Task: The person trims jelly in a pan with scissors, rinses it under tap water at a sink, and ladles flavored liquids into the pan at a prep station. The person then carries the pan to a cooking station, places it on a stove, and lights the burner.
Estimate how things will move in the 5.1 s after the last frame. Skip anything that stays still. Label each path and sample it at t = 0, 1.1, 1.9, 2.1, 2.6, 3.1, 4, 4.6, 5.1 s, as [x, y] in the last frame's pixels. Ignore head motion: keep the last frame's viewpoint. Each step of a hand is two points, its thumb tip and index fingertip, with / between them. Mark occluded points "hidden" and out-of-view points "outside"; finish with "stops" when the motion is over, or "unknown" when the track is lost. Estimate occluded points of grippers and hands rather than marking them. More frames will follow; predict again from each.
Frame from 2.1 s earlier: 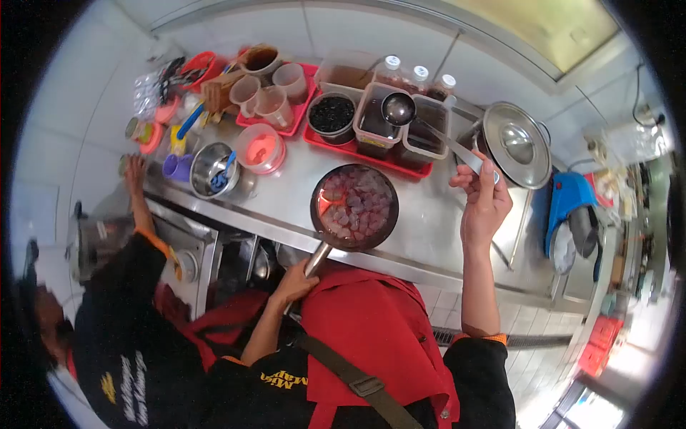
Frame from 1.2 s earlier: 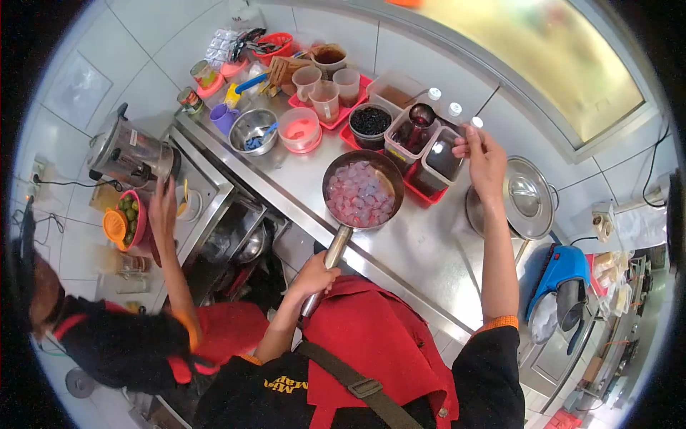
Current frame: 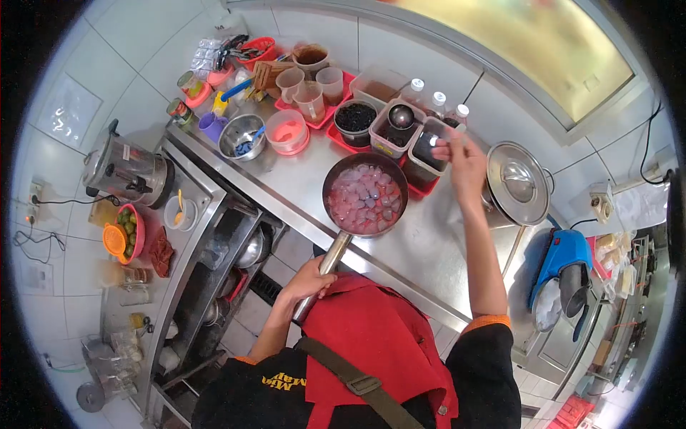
frying pan with steel handle: [364, 196] [392, 217] [390, 216] [387, 216] [367, 239] [410, 333] outside [565, 411] [600, 370]
long-handled steel ladle: [418, 128] [415, 113] [415, 113] [415, 113] [415, 113] [415, 113] hidden hidden hidden
long-handled steel ladle: hidden [460, 142] [439, 194] [426, 210] [438, 156] [447, 190] hidden hidden hidden
left hand: [335, 279]/[336, 266] [341, 277]/[344, 267] [333, 266]/[336, 259] [326, 262]/[332, 253] [289, 273]/[295, 264] [331, 338]/[335, 329] outside [546, 419]/[546, 415] [585, 384]/[584, 381]
right hand: [458, 132]/[444, 129] [472, 128]/[472, 142] [468, 218]/[459, 228] [468, 248]/[456, 251] [465, 177]/[455, 178] [475, 396]/[485, 384] outside outside [574, 403]/[574, 403]

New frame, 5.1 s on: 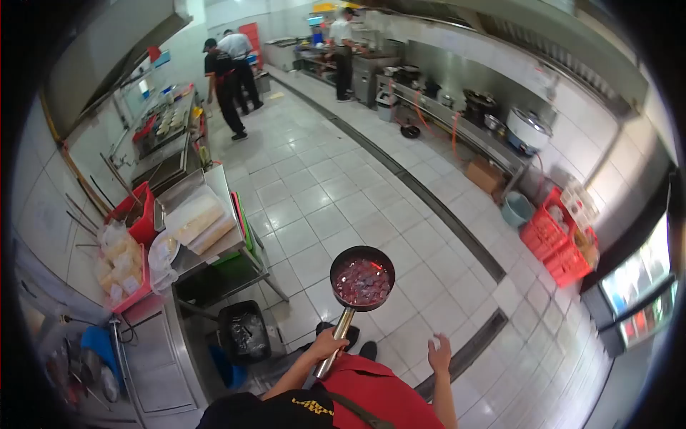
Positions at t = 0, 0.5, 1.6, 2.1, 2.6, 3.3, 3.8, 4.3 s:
frying pan with steel handle: [361, 280] [388, 164] [411, 81] [432, 79] stops
left hand: [347, 341]/[343, 339] [396, 202]/[392, 205] [411, 92]/[411, 96] [393, 96]/[392, 100] [409, 86]/[409, 89] [415, 103]/[416, 105] [416, 94]/[414, 96] [417, 93]/[417, 95]
right hand: [430, 341]/[436, 335] [454, 288]/[453, 294] [417, 97]/[418, 98] [429, 89]/[431, 90] [428, 89]/[430, 90] [424, 86]/[427, 89] [425, 87]/[429, 91] [435, 90]/[440, 92]

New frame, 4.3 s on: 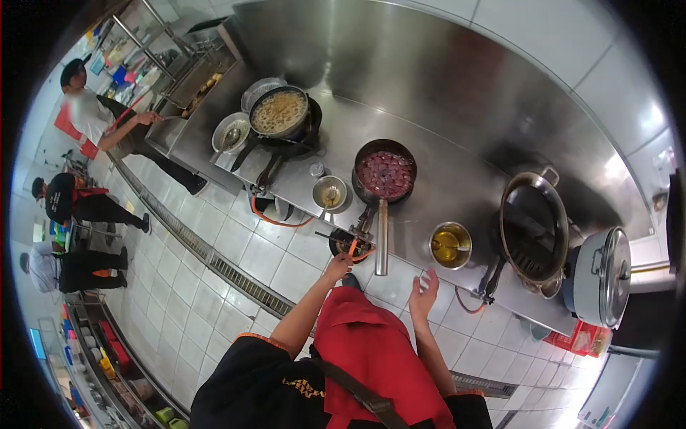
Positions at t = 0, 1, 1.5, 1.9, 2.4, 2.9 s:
left hand: [350, 259]/[351, 256] [477, 389]/[472, 387] outside outside outside outside
right hand: [416, 277]/[431, 268] [438, 425]/[432, 425] outside outside outside outside

